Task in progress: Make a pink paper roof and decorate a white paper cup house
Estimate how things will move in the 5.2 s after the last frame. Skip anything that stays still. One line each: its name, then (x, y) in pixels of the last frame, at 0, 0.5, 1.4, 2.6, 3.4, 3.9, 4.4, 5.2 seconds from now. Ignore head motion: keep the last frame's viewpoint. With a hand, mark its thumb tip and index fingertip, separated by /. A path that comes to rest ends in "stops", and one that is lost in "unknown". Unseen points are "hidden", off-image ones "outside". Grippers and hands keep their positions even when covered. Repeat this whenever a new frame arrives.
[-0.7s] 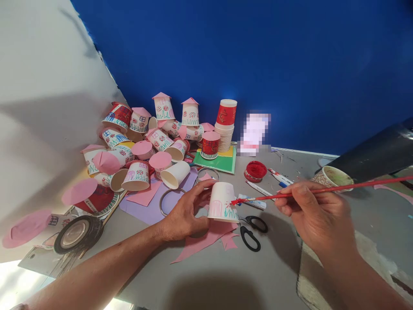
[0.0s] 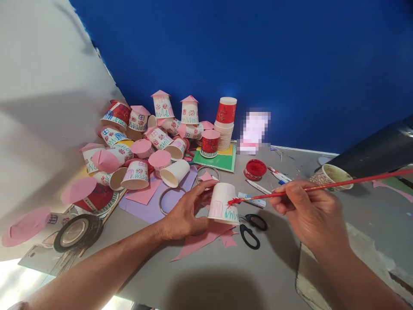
long red paintbrush: (320, 187) (321, 187) (323, 189) (329, 187) (331, 188) (335, 188) (336, 188) (340, 188)
right hand: (287, 182)/(278, 193) (289, 181)/(279, 194) (286, 184)/(277, 196) (293, 183)/(284, 196) (294, 182)/(284, 195) (300, 181)/(288, 194) stops

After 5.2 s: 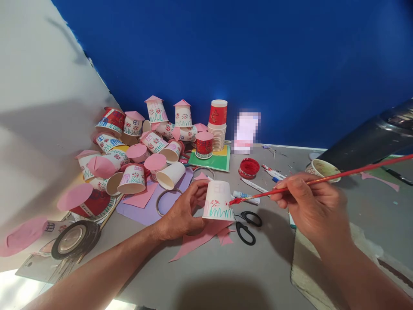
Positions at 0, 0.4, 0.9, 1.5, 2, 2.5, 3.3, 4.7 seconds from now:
right hand: (286, 178)/(278, 191) (285, 179)/(277, 191) (285, 176)/(277, 189) (285, 177)/(277, 189) (288, 176)/(279, 188) (283, 178)/(276, 191) (282, 181)/(275, 193) (294, 172)/(281, 186)

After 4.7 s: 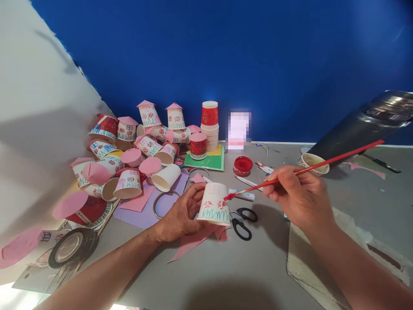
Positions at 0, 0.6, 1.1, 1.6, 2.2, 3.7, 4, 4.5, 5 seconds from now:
white paper cup with drawn grass and flowers: (214, 204) (216, 202) (214, 200) (205, 196) (207, 201) (210, 203) stops
long red paintbrush: (304, 171) (250, 221) (258, 222) (277, 192) (267, 203) (276, 197) (276, 197) (276, 199) (281, 196)
left hand: (213, 230)/(212, 190) (217, 238)/(210, 181) (209, 221)/(210, 183) (209, 216)/(203, 182) (210, 221)/(206, 187) (215, 225)/(209, 189) (214, 224)/(209, 188) (215, 227)/(210, 188) (214, 228)/(211, 189)
right hand: (280, 167)/(270, 181) (224, 223)/(224, 185) (235, 208)/(228, 184) (270, 192)/(255, 190) (257, 203)/(242, 202) (264, 196)/(248, 199) (265, 195)/(250, 200) (265, 196)/(250, 202) (269, 194)/(253, 198)

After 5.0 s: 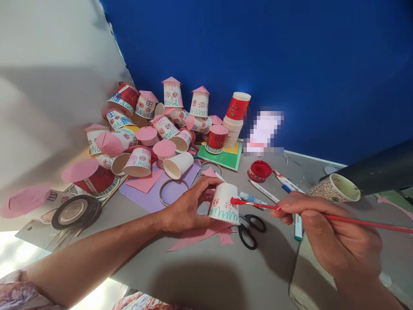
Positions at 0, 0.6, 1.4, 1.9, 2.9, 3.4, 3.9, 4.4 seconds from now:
long red paintbrush: (321, 216) (324, 217) (330, 209) (330, 209) (337, 207) (332, 211) (333, 212) (341, 213)
left hand: (223, 229)/(226, 187) (226, 236)/(230, 192) (226, 236)/(230, 193) (229, 237)/(230, 191) (222, 227)/(227, 189) (230, 235)/(229, 190) (229, 234)/(228, 191) (227, 232)/(227, 192)
right hand: (301, 209)/(283, 210) (297, 209)/(278, 214) (297, 201)/(280, 208) (297, 200)/(281, 208) (308, 197)/(291, 206) (299, 200)/(283, 208) (293, 204)/(277, 212) (291, 204)/(275, 212)

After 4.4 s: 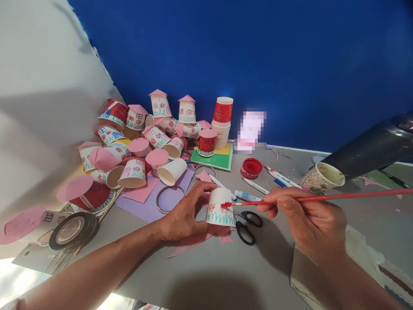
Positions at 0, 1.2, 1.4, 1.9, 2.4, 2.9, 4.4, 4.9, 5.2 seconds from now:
white paper cup with drawn grass and flowers: (221, 208) (220, 201) (217, 203) (214, 198) (215, 199) (216, 200) (219, 204) stops
long red paintbrush: (318, 198) (325, 189) (327, 189) (321, 191) (315, 197) stops
left hand: (224, 231)/(221, 193) (215, 222)/(219, 184) (219, 223)/(219, 187) (212, 217)/(216, 181) (206, 218)/(216, 184) (207, 220)/(217, 185) (215, 226)/(219, 188) (221, 230)/(220, 190) (219, 229)/(220, 189)
right hand: (276, 196)/(263, 205) (298, 183)/(282, 191) (298, 182)/(279, 189) (279, 186)/(271, 191) (269, 194)/(262, 200) (269, 195)/(263, 201) (273, 194)/(268, 204) (270, 194)/(264, 202) (274, 193)/(267, 203)

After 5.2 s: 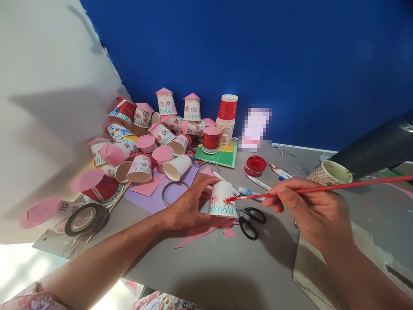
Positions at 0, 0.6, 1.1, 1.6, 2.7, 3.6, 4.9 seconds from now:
long red paintbrush: (318, 189) (323, 188) (324, 186) (324, 186) (326, 186) (323, 187) (347, 171)
left hand: (221, 222)/(223, 184) (221, 222)/(224, 185) (220, 223)/(225, 185) (220, 222)/(225, 186) (219, 222)/(225, 186) (220, 224)/(226, 186) (228, 214)/(220, 177)
right hand: (276, 187)/(270, 197) (280, 185)/(274, 194) (279, 184)/(272, 193) (280, 183)/(273, 194) (284, 183)/(276, 192) (281, 185)/(273, 195) (280, 176)/(272, 188)

